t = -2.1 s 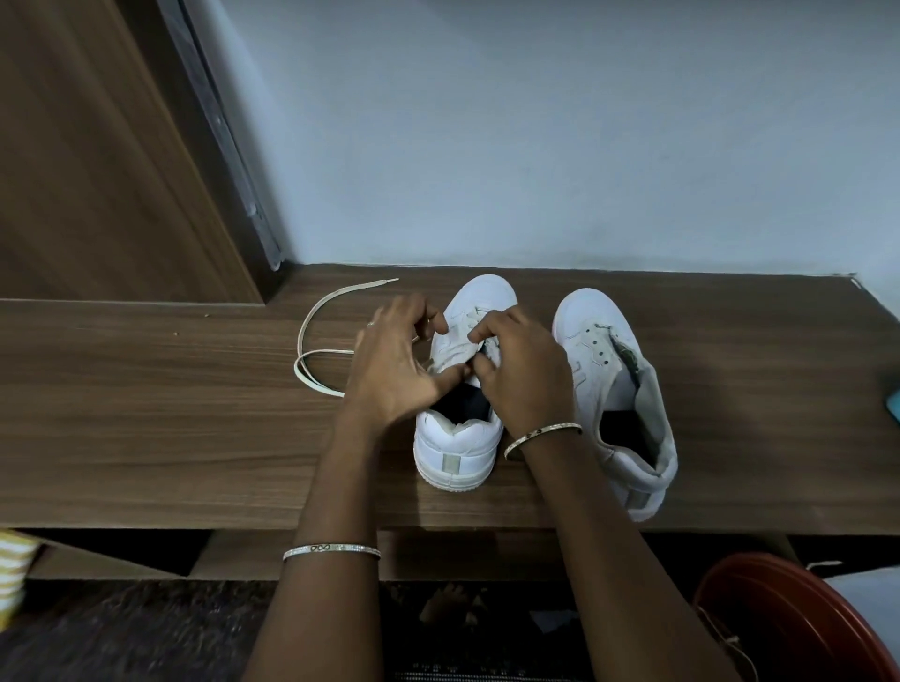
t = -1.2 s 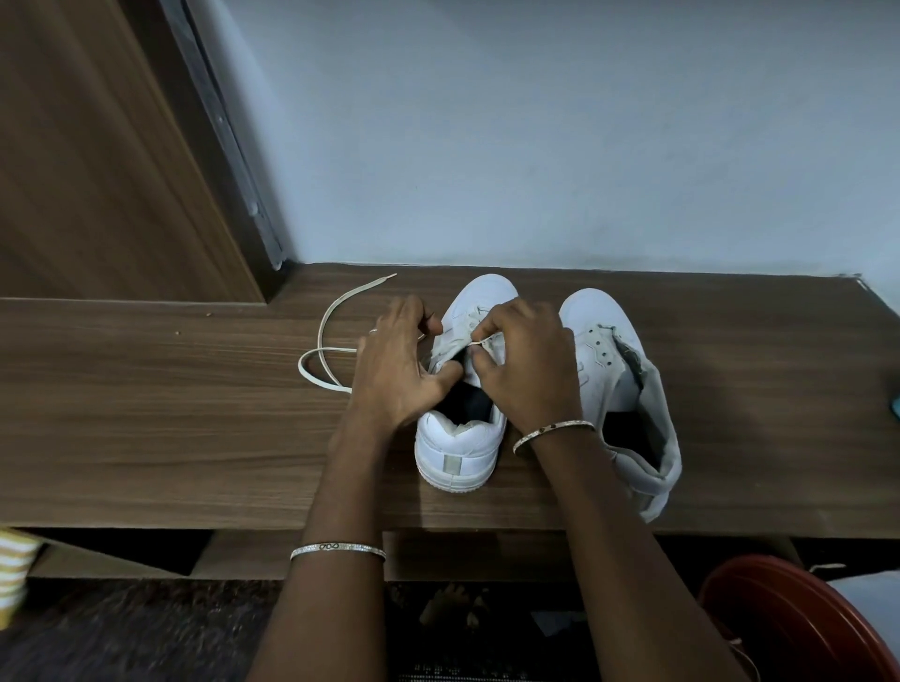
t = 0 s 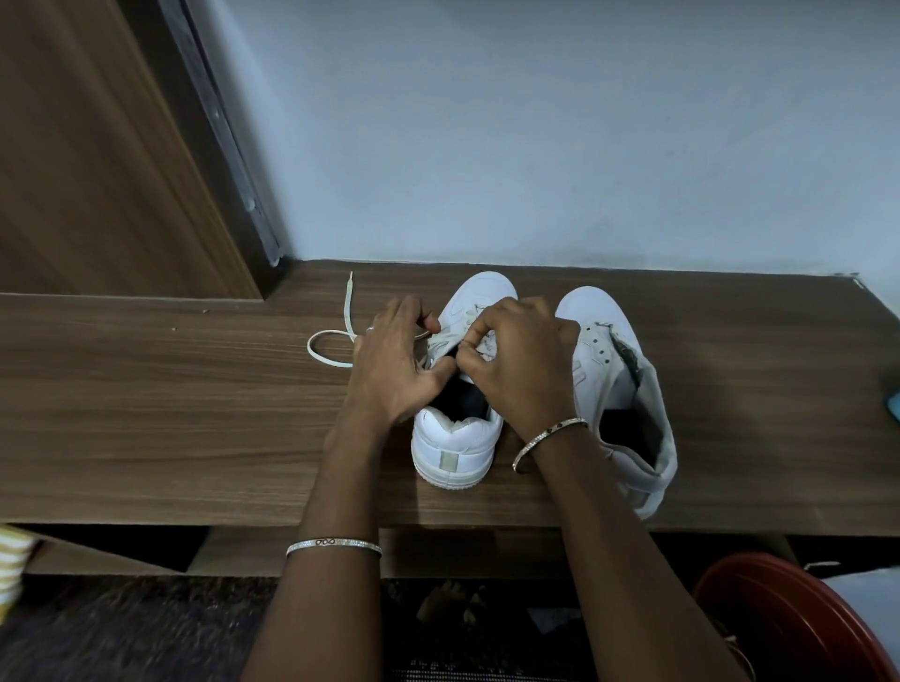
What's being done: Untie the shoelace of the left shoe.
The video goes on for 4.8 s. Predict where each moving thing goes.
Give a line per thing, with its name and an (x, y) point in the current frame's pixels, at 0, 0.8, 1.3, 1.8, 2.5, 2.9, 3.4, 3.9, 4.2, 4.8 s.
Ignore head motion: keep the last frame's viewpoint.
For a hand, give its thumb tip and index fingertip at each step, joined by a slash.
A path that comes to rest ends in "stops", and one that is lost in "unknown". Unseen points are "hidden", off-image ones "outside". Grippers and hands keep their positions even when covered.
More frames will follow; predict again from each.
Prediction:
white shoelace: (458, 335) (457, 338) (498, 329) (474, 336) (485, 331) (472, 333) (475, 335) (473, 321) (424, 316) (473, 327)
left hand: (451, 354)/(434, 331) (450, 355)/(431, 331) (451, 357)/(432, 332) (452, 358)/(435, 332) (462, 347)/(451, 329) (461, 337)/(453, 336) (476, 337)/(480, 320) (465, 311)/(468, 315) (372, 286)/(386, 287) (458, 319)/(463, 307)
right hand: (466, 341)/(470, 345) (467, 338)/(471, 339) (596, 316)/(590, 307) (486, 337)/(486, 344) (578, 317)/(582, 291) (468, 357)/(491, 336) (504, 349)/(510, 351) (504, 344)/(508, 350) (510, 342)/(514, 352) (503, 344)/(509, 352)

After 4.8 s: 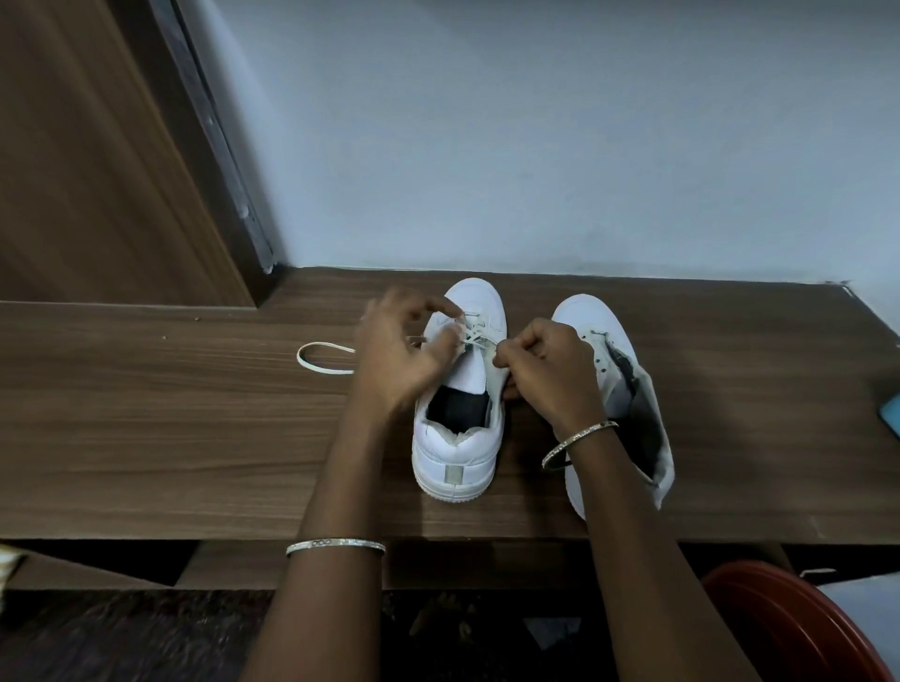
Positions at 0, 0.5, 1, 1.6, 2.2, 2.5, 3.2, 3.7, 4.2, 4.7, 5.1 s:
white shoelace: (468, 336) (466, 336) (401, 340) (462, 337) (402, 350) (451, 338) (474, 335) (458, 335) (482, 333) (460, 333) (501, 328)
left hand: (453, 329)/(459, 316) (480, 334)/(469, 330) (338, 318)/(332, 315) (462, 336)/(463, 331) (344, 307)/(331, 310) (467, 350)/(443, 318) (446, 353)/(429, 351) (447, 347)/(425, 353) stops
right hand: (499, 354)/(505, 361) (501, 352)/(507, 360) (504, 353)/(509, 361) (500, 352)/(507, 361) (496, 349)/(505, 359) (473, 365)/(465, 332) (510, 329)/(510, 334) (469, 337)/(471, 340) (521, 315)/(527, 296) (474, 337)/(472, 341) (579, 309)/(578, 303)

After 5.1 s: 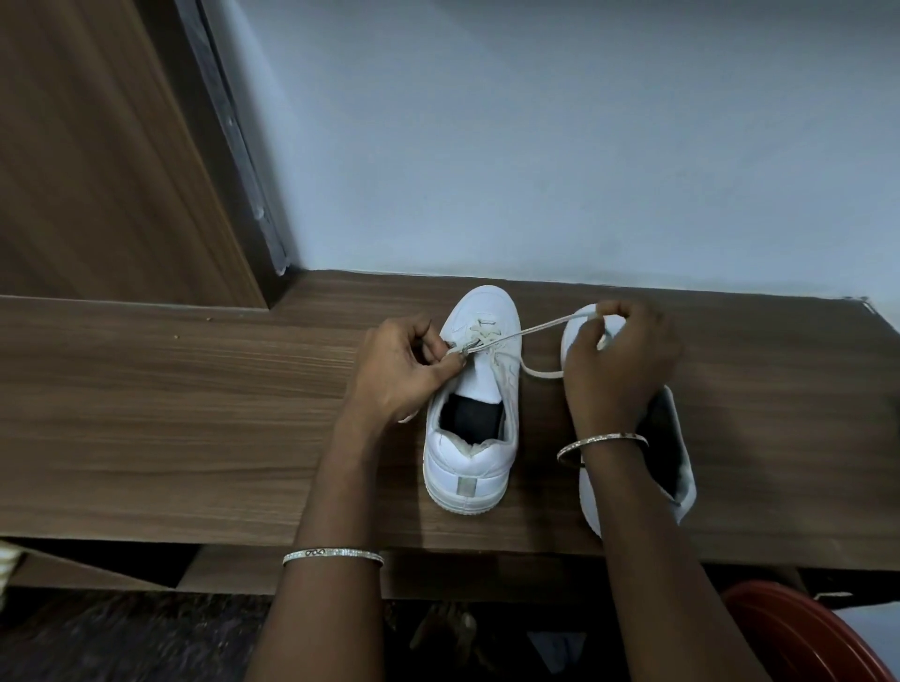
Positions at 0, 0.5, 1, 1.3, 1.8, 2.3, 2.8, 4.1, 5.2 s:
white shoelace: (516, 336) (471, 343) (527, 336) (485, 335) (492, 342) (483, 333) (487, 339) (482, 344) (478, 340)
left hand: (463, 356)/(439, 365) (460, 355)/(438, 366) (459, 355)/(437, 367) (466, 354)/(463, 333) (485, 341)/(487, 320) (464, 323)/(460, 325) (481, 333)/(484, 323) (483, 340)/(482, 328) (473, 335)/(477, 332)
right hand: (597, 319)/(596, 313) (491, 342)/(485, 342) (635, 325)/(631, 309) (501, 340)/(509, 321) (508, 362)/(519, 366) stops

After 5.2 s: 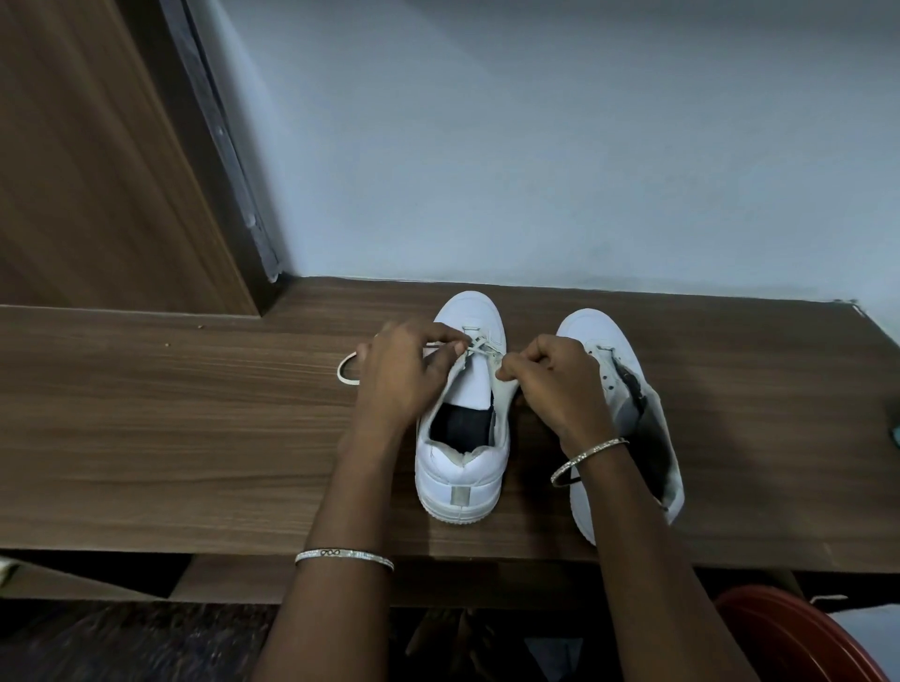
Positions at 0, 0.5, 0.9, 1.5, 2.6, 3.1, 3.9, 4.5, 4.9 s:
white shoelace: (468, 346) (414, 359) (425, 367) (458, 350) (492, 340) (457, 348) (494, 344) (451, 346) (499, 340)
left hand: (463, 341)/(468, 338) (331, 318)/(346, 317) (430, 318)/(409, 318) (446, 365)/(432, 373) (442, 363)/(427, 372) (447, 360)/(427, 373) (444, 361)/(426, 373) (449, 358)/(426, 372) (442, 358)/(422, 372)
right hand: (501, 365)/(510, 375) (502, 363)/(508, 376) (484, 369)/(478, 340) (470, 353)/(474, 354) (543, 316)/(545, 317) (467, 356)/(463, 348) (560, 328)/(565, 305) (465, 359)/(463, 361) (549, 314)/(547, 322)

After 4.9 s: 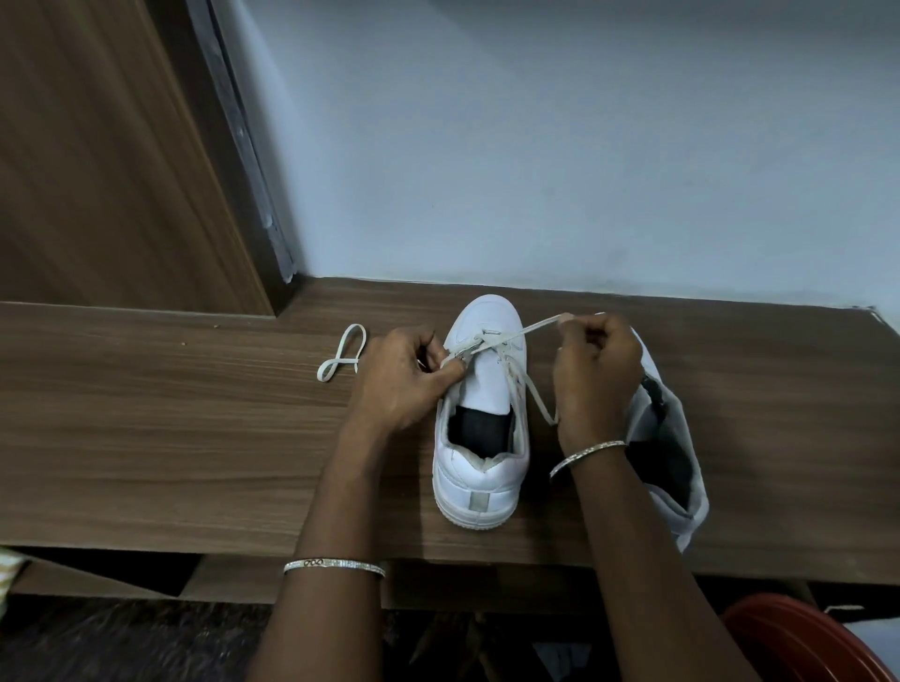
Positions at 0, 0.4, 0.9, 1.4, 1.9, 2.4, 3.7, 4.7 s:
white shoelace: (517, 343) (537, 346) (474, 350) (538, 349) (503, 348) (489, 341) (430, 350) (409, 354)
left hand: (459, 361)/(440, 375) (458, 361)/(439, 375) (462, 359)/(440, 374) (462, 360)/(447, 367) (494, 353)/(501, 333) (471, 331)/(467, 333) (387, 307)/(394, 298) (335, 335)/(339, 326)
right hand: (569, 318)/(567, 326) (615, 319)/(630, 309) (481, 356)/(483, 358) (619, 314)/(605, 318) (511, 353)/(524, 352) (511, 356)/(525, 360) (526, 352)/(527, 359) (530, 346)/(529, 357)

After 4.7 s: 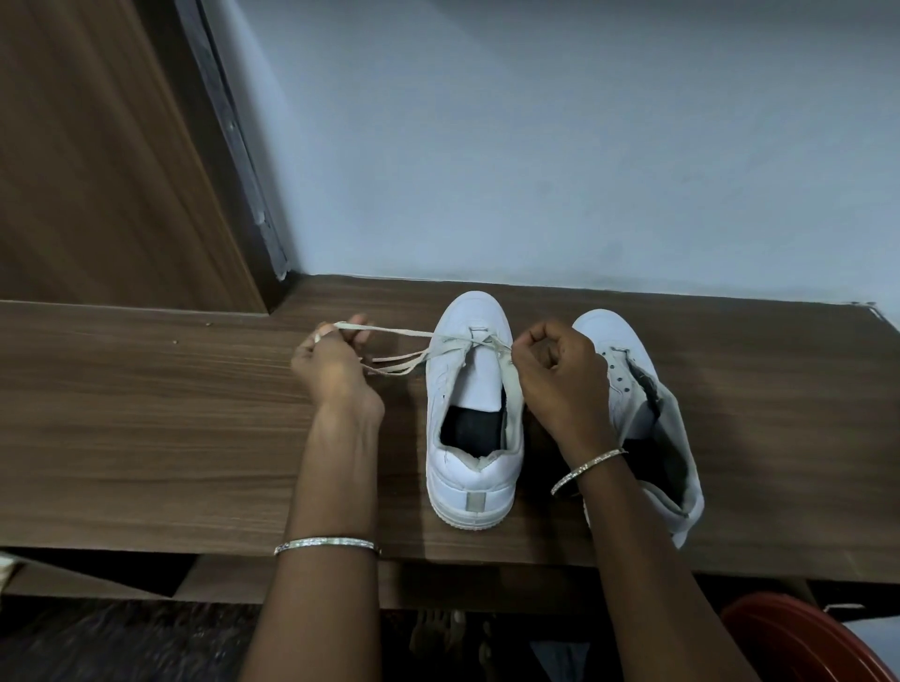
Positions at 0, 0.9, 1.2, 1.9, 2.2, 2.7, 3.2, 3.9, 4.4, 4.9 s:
white shoelace: (402, 352) (358, 368) (402, 355) (336, 380) (331, 376) (330, 379) (329, 380) (333, 380) (493, 336) (458, 342)
left hand: (328, 333)/(332, 323) (464, 325)/(463, 334) (325, 335)/(339, 326) (472, 341)/(467, 340) (392, 307)/(394, 314) (484, 361)/(461, 318) (455, 362)/(442, 356) stops
right hand: (525, 343)/(524, 354) (521, 347)/(521, 356) (524, 345)/(523, 358) (503, 354)/(499, 343) (509, 354)/(502, 341) (485, 366)/(470, 335) (484, 336)/(489, 342) (476, 350)/(475, 339) (566, 307)/(560, 313) (474, 347)/(469, 341)

